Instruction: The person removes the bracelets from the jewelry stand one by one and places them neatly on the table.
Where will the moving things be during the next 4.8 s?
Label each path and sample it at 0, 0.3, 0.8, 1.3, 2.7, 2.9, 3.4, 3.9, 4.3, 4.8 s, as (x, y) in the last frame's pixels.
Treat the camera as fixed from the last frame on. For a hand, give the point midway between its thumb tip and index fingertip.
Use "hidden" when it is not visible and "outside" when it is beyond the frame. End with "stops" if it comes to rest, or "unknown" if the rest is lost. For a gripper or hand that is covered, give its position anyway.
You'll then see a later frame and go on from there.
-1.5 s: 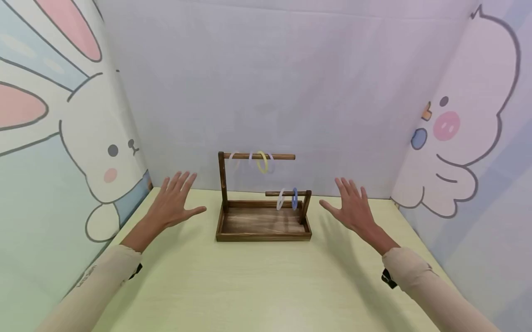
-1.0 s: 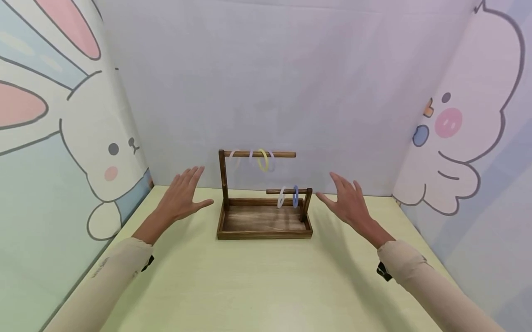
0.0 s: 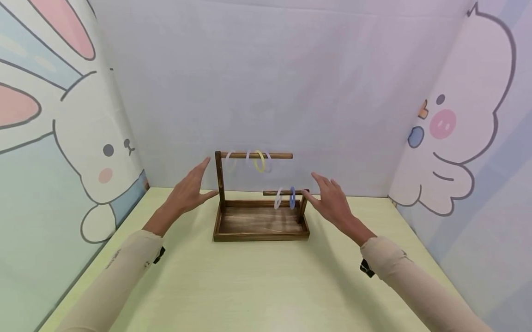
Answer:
pale lavender bangle: (265, 162) (265, 162) (265, 162) (265, 162) (265, 162) (265, 162) (263, 162) (265, 164) (271, 164) (278, 165)
left hand: (211, 176) (212, 173) (214, 170) (219, 166) stops
right hand: (309, 185) (304, 184) (296, 182) (287, 180) (268, 167) (268, 167) (267, 166) (271, 164) (275, 164) (282, 165)

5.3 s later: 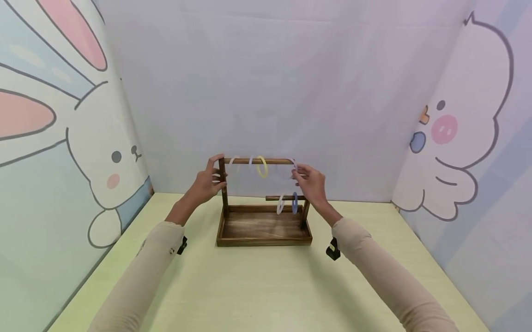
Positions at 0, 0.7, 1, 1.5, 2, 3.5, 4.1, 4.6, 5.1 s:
pale lavender bangle: (288, 169) (301, 173) (301, 176) (295, 181) (284, 190) (238, 230) (226, 247) (224, 253) (223, 256)
right hand: (294, 169) (308, 173) (310, 176) (304, 179) (291, 185) (246, 228) (233, 244) (231, 251) (232, 253)

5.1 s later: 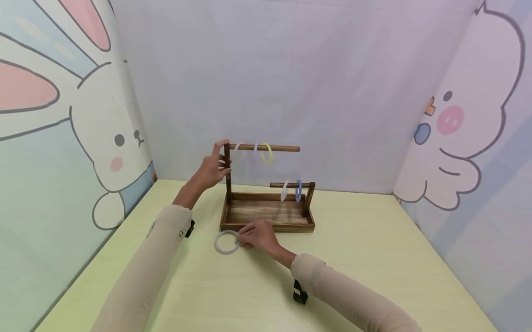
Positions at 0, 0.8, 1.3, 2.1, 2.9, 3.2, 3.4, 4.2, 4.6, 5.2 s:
right hand: (236, 239) (239, 240) (242, 237) (255, 211) (261, 197) (263, 188) (265, 184) (274, 169) (272, 163) (269, 159)

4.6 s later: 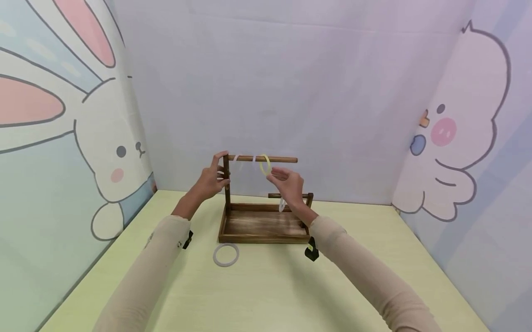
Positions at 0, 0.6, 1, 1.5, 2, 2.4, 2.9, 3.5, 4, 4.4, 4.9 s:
yellow bangle: (265, 165) (264, 166) (264, 166) (268, 166) (274, 167) (280, 166) (287, 167) (297, 168) (301, 172) (300, 174) (288, 180)
right hand: (269, 173) (266, 168) (269, 168) (273, 168) (279, 168) (286, 168) (293, 168) (305, 168) (310, 172) (309, 174) (297, 179)

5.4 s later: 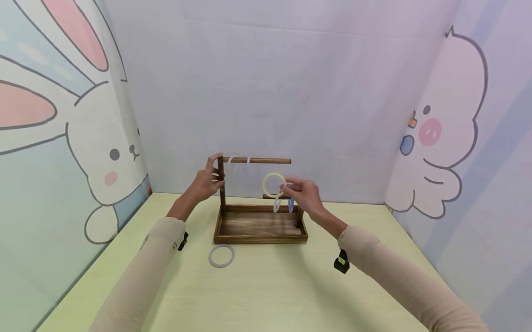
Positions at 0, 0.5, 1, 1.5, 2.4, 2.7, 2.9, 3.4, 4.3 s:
yellow bangle: (274, 185) (263, 197) (254, 210) (250, 226) (247, 245) (247, 249) stops
right hand: (283, 184) (272, 197) (263, 212) (259, 226) (255, 243) (255, 247) stops

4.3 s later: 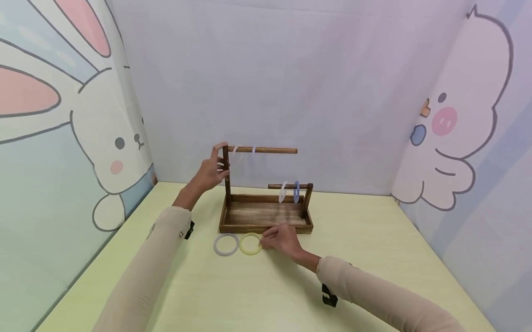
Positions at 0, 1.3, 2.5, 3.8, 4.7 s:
right hand: (261, 242) (261, 234) (258, 202) (253, 169) (249, 161)

